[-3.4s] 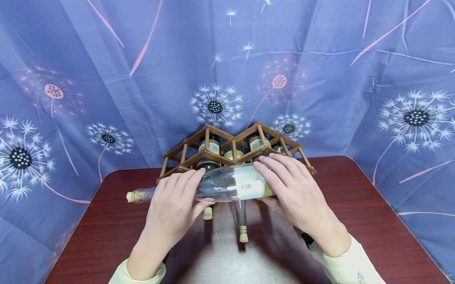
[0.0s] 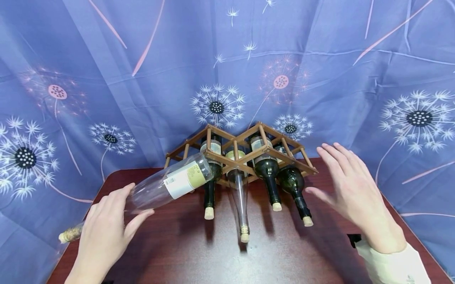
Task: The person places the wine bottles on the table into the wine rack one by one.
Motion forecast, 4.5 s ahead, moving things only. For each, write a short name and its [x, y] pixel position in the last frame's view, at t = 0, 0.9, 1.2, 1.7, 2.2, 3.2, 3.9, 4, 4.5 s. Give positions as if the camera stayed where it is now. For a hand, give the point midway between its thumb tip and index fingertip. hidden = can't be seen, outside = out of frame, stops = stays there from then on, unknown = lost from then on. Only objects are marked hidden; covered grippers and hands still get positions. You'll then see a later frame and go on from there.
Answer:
clear glass wine bottle with white label and cork: [148, 194] [140, 204] [141, 210] [143, 214] [147, 216] [155, 220] [162, 221] [164, 222] [168, 221]
left hand: [145, 199] [137, 211] [137, 217] [140, 222] [142, 227] [151, 233] [159, 237] [161, 238] [167, 234]
right hand: [314, 170] [323, 172] [325, 173] [328, 172] stops

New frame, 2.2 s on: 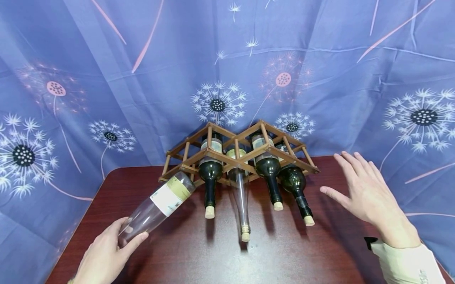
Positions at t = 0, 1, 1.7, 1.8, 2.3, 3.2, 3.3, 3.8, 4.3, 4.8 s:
clear glass wine bottle with white label and cork: [146, 215] [155, 219] [163, 220] [164, 221] [169, 220] [175, 215] [176, 214] [180, 209] [182, 203] [184, 198]
left hand: [142, 226] [151, 232] [159, 236] [161, 237] [167, 233] [175, 224] [176, 223] [180, 216] [184, 212] [184, 210]

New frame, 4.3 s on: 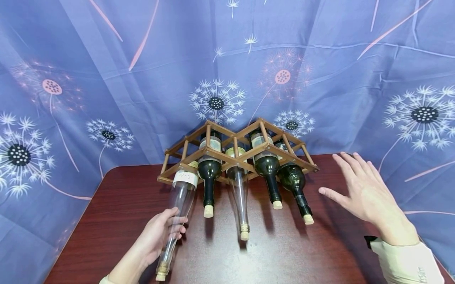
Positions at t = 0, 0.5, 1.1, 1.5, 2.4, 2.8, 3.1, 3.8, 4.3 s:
clear glass wine bottle with white label and cork: [181, 202] [182, 197] [184, 191] [185, 189] [185, 184] [184, 182] [185, 181] stops
left hand: [183, 212] [183, 209] [186, 205] [187, 201] [188, 198] [189, 196] [189, 194] stops

